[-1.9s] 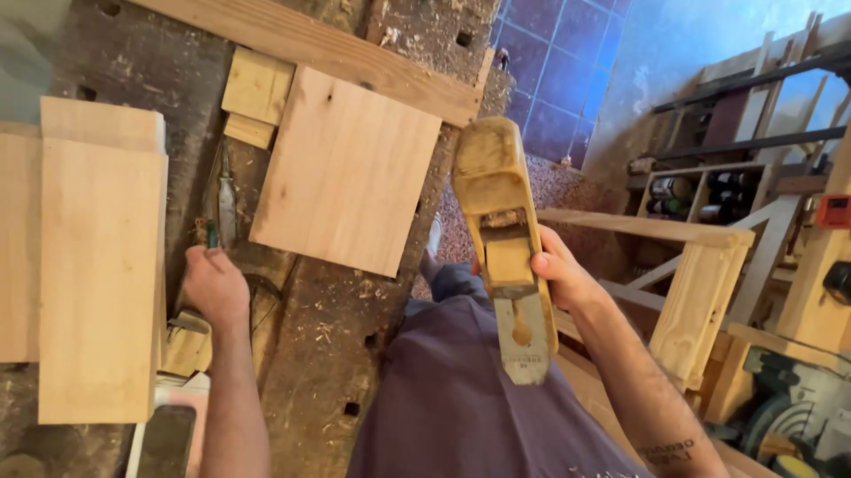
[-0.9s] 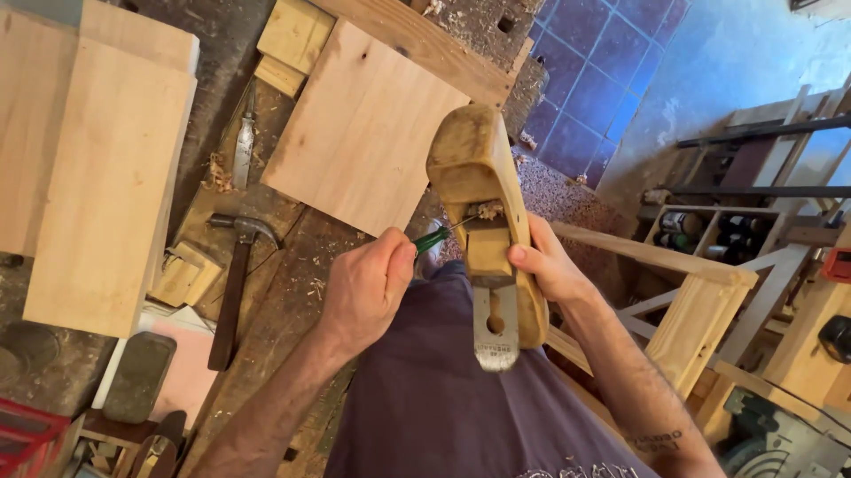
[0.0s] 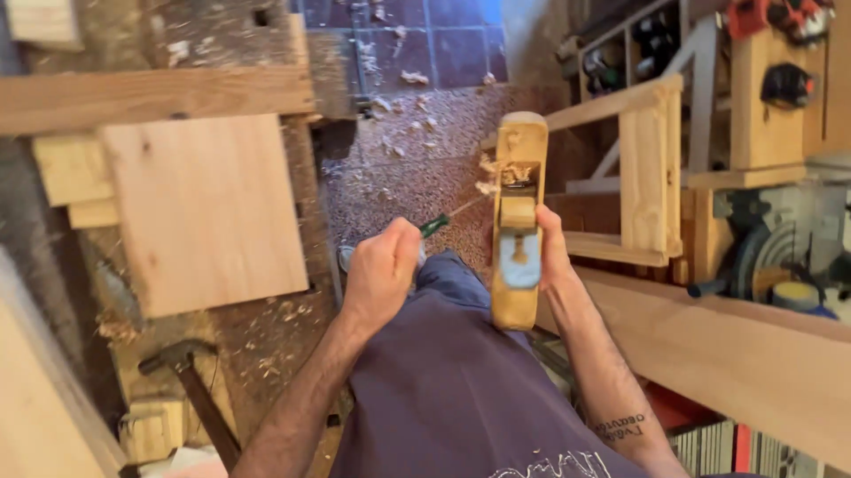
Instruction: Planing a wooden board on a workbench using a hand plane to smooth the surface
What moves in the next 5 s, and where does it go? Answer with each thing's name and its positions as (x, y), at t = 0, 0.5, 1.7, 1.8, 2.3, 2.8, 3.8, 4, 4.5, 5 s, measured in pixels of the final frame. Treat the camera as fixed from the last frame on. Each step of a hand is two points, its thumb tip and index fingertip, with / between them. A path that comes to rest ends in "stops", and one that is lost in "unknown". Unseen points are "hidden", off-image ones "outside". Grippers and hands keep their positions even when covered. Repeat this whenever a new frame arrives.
wooden hand plane: (519, 216) (560, 212) (541, 223) (517, 223) (509, 226) (526, 235) (363, 231) (340, 254) (337, 314) (312, 347)
green-handled screwdriver: (437, 223) (496, 209) (501, 220) (491, 225) (396, 198) (389, 211) (125, 363) stops
left hand: (413, 229)/(407, 248) (497, 199)/(493, 227) (519, 236)/(500, 250) (505, 240)/(486, 253) (388, 225)/(404, 240) (369, 233)/(370, 238) (387, 345)/(314, 291) (376, 314)/(303, 272) (369, 335)/(321, 299) (340, 372)/(297, 333)
right hand: (538, 206)/(496, 217) (575, 219)/(541, 211) (557, 226)/(525, 215) (526, 227)/(508, 205) (521, 210)/(490, 225) (533, 211)/(506, 220) (382, 239)/(343, 213) (355, 268)/(319, 237) (367, 282)/(347, 279) (360, 319)/(349, 306)

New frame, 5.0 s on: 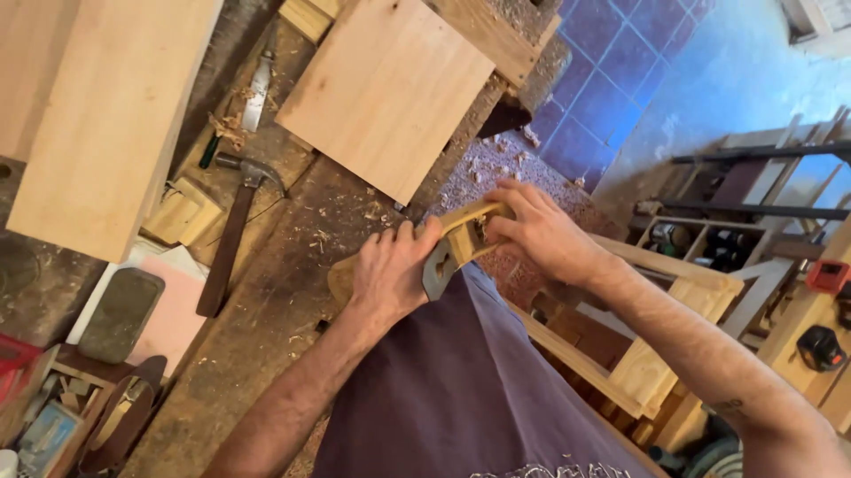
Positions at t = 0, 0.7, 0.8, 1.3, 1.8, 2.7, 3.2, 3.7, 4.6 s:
wooden hand plane: (432, 247) (428, 235) (428, 239) (376, 315) (379, 289) (346, 225) outside (409, 74) (442, 112)
claw hammer: (234, 228) (234, 228) (234, 228) (234, 228) (234, 228) (234, 228) (234, 228) (234, 228) (241, 205)
left hand: (428, 285)/(433, 226) (421, 268)/(402, 242) (428, 274)/(404, 245) (409, 340)/(359, 334) (405, 319)/(364, 309) (350, 254)/(330, 219) outside (427, 118)/(386, 89) (266, 179)/(246, 167)
right hand: (494, 254)/(495, 238) (551, 152)/(557, 123) (501, 147)/(504, 113) (447, 139)/(424, 99) (433, 230)/(405, 198) (375, 157)/(379, 166) outside (464, 38)/(453, 41) (465, 89)/(410, 104)

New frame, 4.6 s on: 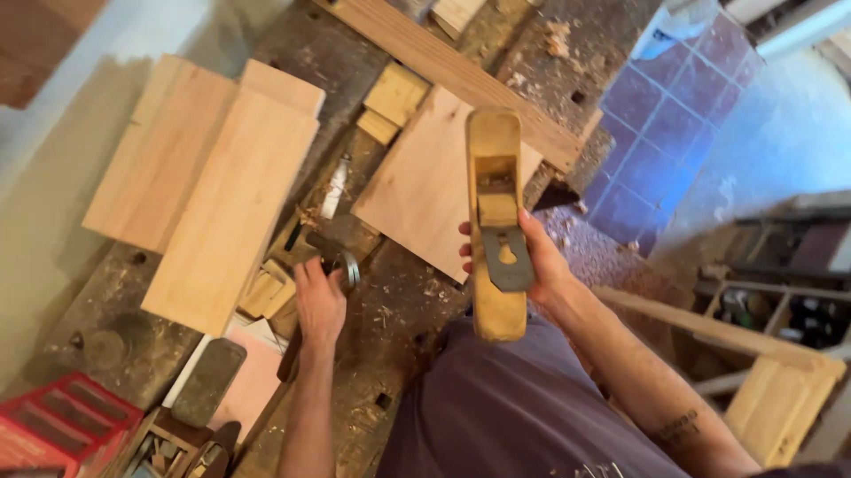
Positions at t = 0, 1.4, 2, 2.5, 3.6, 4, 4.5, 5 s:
wooden hand plane: (497, 223) (480, 237) (493, 241) (504, 229) (440, 280) (530, 117) (412, 288) (504, 131)
claw hammer: (314, 295) (459, 374) (336, 305) (309, 300) stops
left hand: (337, 273)/(321, 263) (459, 384)/(471, 343) (349, 281)/(337, 269) (336, 280)/(328, 261) (438, 298)/(426, 267) (529, 131)/(514, 126) (410, 302)/(393, 288) (502, 138)/(490, 132)
right hand: (519, 206)/(468, 215) (501, 233)/(465, 228) (511, 234)/(471, 227) (525, 220)/(481, 215) (471, 225)/(473, 228) (556, 59)/(553, 69) (432, 228)/(434, 233) (530, 63)/(528, 73)

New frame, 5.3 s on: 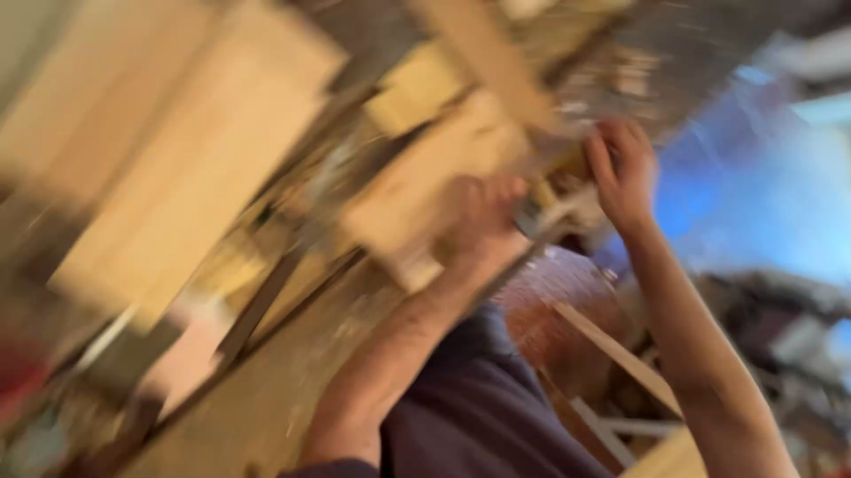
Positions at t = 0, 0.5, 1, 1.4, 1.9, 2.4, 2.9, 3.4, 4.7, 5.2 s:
wooden hand plane: (539, 197) outside outside outside outside outside outside outside outside outside
square wooden board: (445, 193) (445, 193) (445, 193) (445, 193) (445, 193) (445, 193) (445, 193) (445, 193) (445, 232) (464, 248)
small round dark tin: (0, 311) (0, 311) (0, 311) (1, 322) outside outside outside (86, 430) outside outside
left hand: (522, 217)/(503, 200) outside outside outside outside outside outside outside outside outside
right hand: (583, 143)/(584, 135) (333, 447)/(330, 437) (359, 413)/(357, 387) (35, 370)/outside outside outside outside (96, 468)/(76, 406) (406, 312)/(427, 270) (437, 267)/(478, 228)

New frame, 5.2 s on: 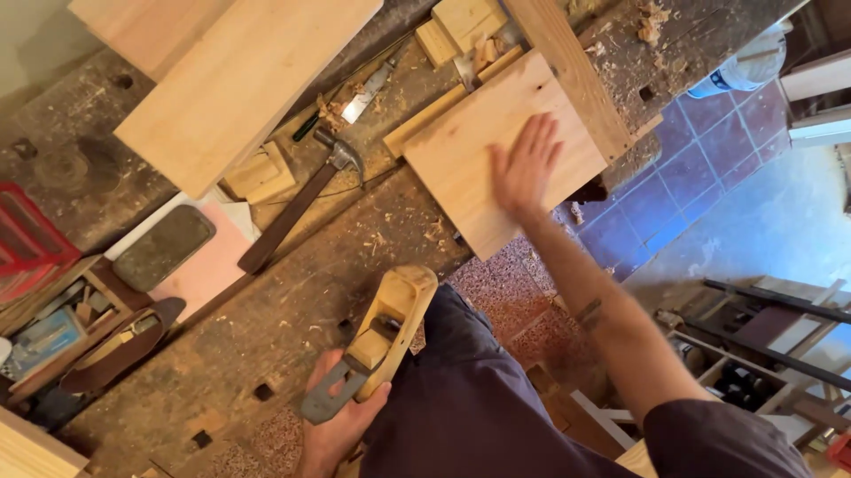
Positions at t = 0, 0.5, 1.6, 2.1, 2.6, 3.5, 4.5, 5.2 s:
wooden hand plane: (372, 348) (388, 293) (643, 50) (446, 208) (613, 81) (629, 82) (594, 116) (434, 191)
square wooden board: (505, 155) (516, 141) stops
left hand: (381, 382)/(357, 365) (405, 317)/(391, 312) (644, 55)/(635, 35) (441, 234)/(420, 206) (615, 73)/(607, 70) (628, 80)/(621, 74) (581, 136)/(573, 120) (423, 218)/(406, 187)
right hand: (487, 148)/(527, 117) (481, 210)/(466, 192) outside/(699, 10) (498, 159)/(497, 167) (677, 40)/(672, 50) (698, 37)/(681, 52) (673, 81)/(664, 78) (478, 139)/(481, 147)

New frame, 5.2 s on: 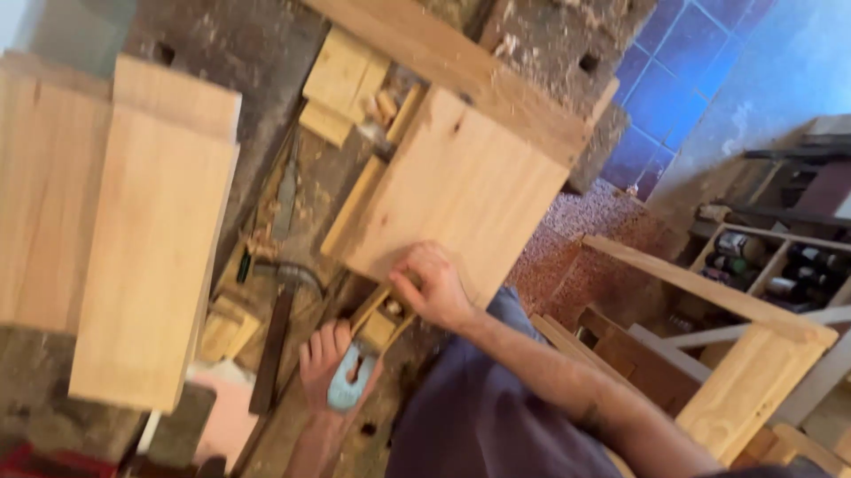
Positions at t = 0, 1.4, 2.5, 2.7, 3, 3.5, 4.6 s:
wooden hand plane: (372, 332) (476, 269) (348, 422) (357, 402) (375, 380) (367, 260) (507, 122)
square wooden board: (456, 206) (456, 206) (398, 302) (393, 276) (422, 275) (445, 215) (429, 191)
left hand: (378, 346)/(348, 323) (493, 275)/(473, 256) (361, 447)/(339, 422) (369, 433)/(342, 397) (389, 400)/(330, 364) (383, 286)/(334, 244) (511, 140)/(488, 131)
right hand: (391, 268)/(398, 272) (715, 124)/(717, 143) (436, 309)/(459, 241) (454, 277)/(495, 229) (460, 318)/(501, 297) (450, 287)/(503, 246) (553, 26)/(545, 45)

